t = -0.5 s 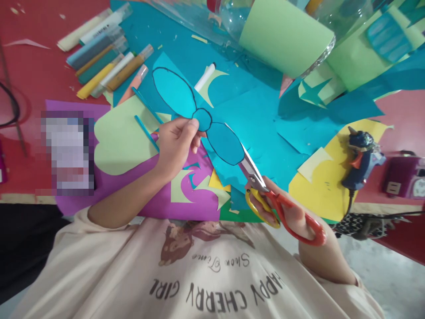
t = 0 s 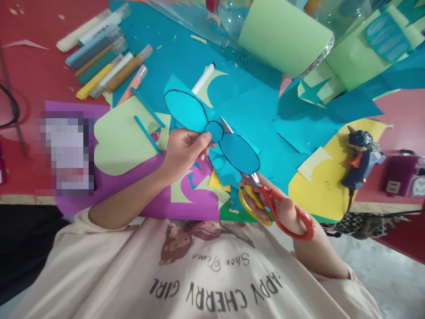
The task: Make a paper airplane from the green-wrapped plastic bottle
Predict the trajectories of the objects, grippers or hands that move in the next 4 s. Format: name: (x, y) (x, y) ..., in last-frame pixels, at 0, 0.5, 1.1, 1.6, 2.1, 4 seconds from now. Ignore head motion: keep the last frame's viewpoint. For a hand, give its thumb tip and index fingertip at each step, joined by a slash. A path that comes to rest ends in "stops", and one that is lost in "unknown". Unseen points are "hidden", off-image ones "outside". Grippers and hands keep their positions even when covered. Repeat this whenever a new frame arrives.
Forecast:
scissors with red and yellow handles: hidden hidden (253, 179) (254, 181) (257, 184) (259, 186)
left hand: (211, 134)/(206, 157) (216, 137)/(206, 160) (226, 140)/(206, 158) (220, 141)/(207, 158) (217, 137)/(207, 159) (207, 130)/(186, 144)

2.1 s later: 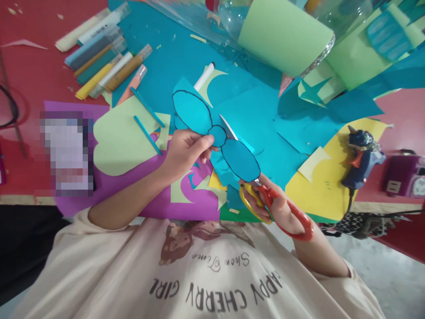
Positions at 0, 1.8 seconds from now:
left hand: (217, 137)/(206, 159) (207, 130)/(186, 144)

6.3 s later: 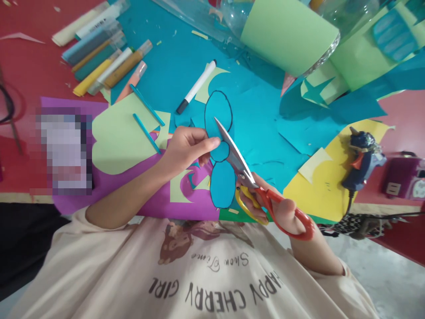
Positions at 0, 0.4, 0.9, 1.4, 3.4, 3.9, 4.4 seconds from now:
teal paper propeller cutout: (221, 150) (226, 149) (233, 144) (233, 145) (222, 166) (221, 168) (218, 166)
scissors with red and yellow handles: (255, 183) (257, 183) (253, 182) (253, 183) hidden hidden (247, 189)
left hand: (221, 142)/(205, 159) (226, 136)/(211, 162) (223, 143)/(218, 160) (221, 142)/(217, 161) (220, 143)/(187, 151) (224, 144)/(187, 150) (215, 142)/(187, 145)

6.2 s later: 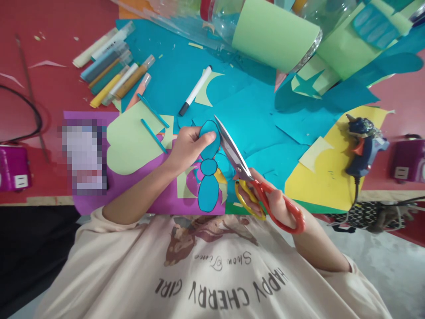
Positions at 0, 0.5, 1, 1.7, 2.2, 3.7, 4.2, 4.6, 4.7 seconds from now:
teal paper propeller cutout: (209, 167) (210, 169) (206, 168) (196, 164) (193, 159) (208, 143) (204, 135) (201, 125) (199, 128)
scissors with red and yellow handles: hidden (249, 178) (252, 177) (263, 178) (268, 176) (267, 107) (263, 102) stops
left hand: (221, 132)/(192, 148) (222, 136)/(192, 149) (218, 137)/(196, 151) (219, 138)/(214, 154) (216, 136)/(194, 149) (206, 114)/(208, 126) (201, 105)/(189, 130) (177, 107)/(187, 123) (176, 112)/(191, 123)

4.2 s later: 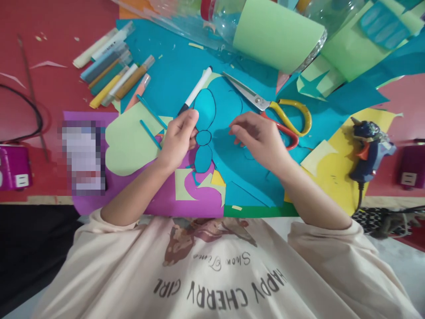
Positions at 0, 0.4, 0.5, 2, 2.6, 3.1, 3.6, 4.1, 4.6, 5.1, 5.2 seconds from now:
teal paper propeller cutout: (203, 137) (200, 128) (198, 130) (223, 139) (217, 133) (220, 130) (220, 134) (213, 126) (213, 126) (210, 124) (210, 124)
dark blue hot glue gun: (372, 150) (372, 150) (372, 150) (372, 150) (372, 150) (373, 147) (397, 133) (259, 117) (255, 121) (261, 117) (267, 114)
left hand: (200, 107)/(188, 132) (175, 109)/(186, 125) (174, 115)/(190, 125) (222, 152)/(228, 120) (220, 146)/(226, 112) (220, 146)/(221, 110) (222, 146)/(224, 110) (217, 139)/(210, 96) (217, 140)/(209, 97) (216, 139)/(207, 92) (216, 138)/(205, 91)
right hand: (230, 125)/(229, 131) (225, 144)/(221, 149) (227, 143)/(222, 149) (239, 123)/(231, 113) (252, 117)/(241, 127) (346, 158)/(371, 165) (364, 154)/(375, 146) (257, 119)/(258, 137) (255, 123)/(253, 147) (263, 122)/(264, 139) (267, 121)/(270, 136)

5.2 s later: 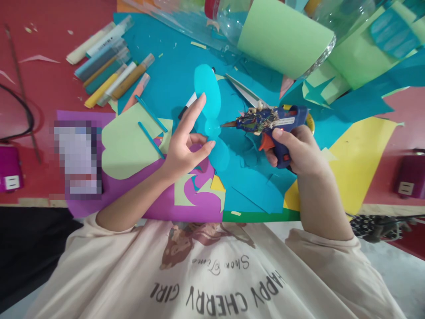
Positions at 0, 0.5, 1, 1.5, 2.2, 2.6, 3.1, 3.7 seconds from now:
dark blue hot glue gun: (273, 124) (275, 132) (266, 140) (265, 141) (265, 138) (274, 137) (267, 138) (264, 141)
left hand: (218, 144)/(208, 95) (217, 147)/(215, 105) (218, 149)/(216, 106) (219, 150)/(217, 108) (216, 146)/(215, 104) (216, 147)/(214, 105) (218, 149)/(218, 108) (217, 147)/(215, 105)
right hand: (272, 130)/(273, 143) (256, 144)/(259, 149) (244, 153)/(253, 156) (240, 152)/(252, 156) (242, 148)/(255, 152) (248, 146)/(258, 147) (244, 148)/(253, 152) (242, 150)/(251, 155)

